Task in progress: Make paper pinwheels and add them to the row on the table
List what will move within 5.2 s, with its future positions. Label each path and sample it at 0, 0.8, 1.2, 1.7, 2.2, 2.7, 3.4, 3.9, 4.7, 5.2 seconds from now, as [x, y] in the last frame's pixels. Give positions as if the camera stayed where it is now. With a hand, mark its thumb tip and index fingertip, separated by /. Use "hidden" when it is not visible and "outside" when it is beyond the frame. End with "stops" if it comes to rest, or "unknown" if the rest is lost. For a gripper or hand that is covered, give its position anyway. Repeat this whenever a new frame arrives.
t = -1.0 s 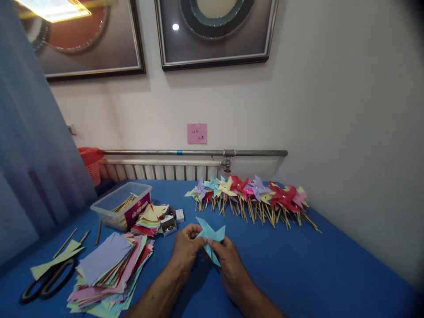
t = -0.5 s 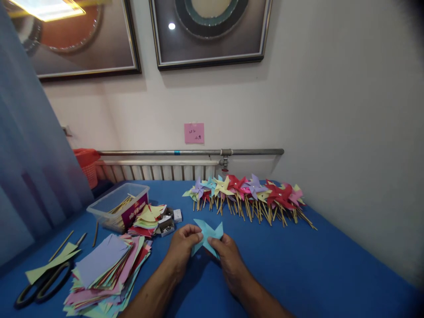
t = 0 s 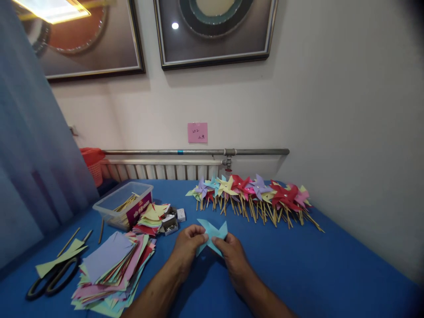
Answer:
left hand: [209, 235]/[206, 234] [168, 220]/[169, 224] [168, 222]/[170, 224] [168, 224]/[168, 229] [167, 223]/[169, 227] [169, 222]/[174, 224] [185, 231]/[189, 234] [189, 239]/[193, 242] [208, 240]/[206, 243] [210, 240]/[210, 244]

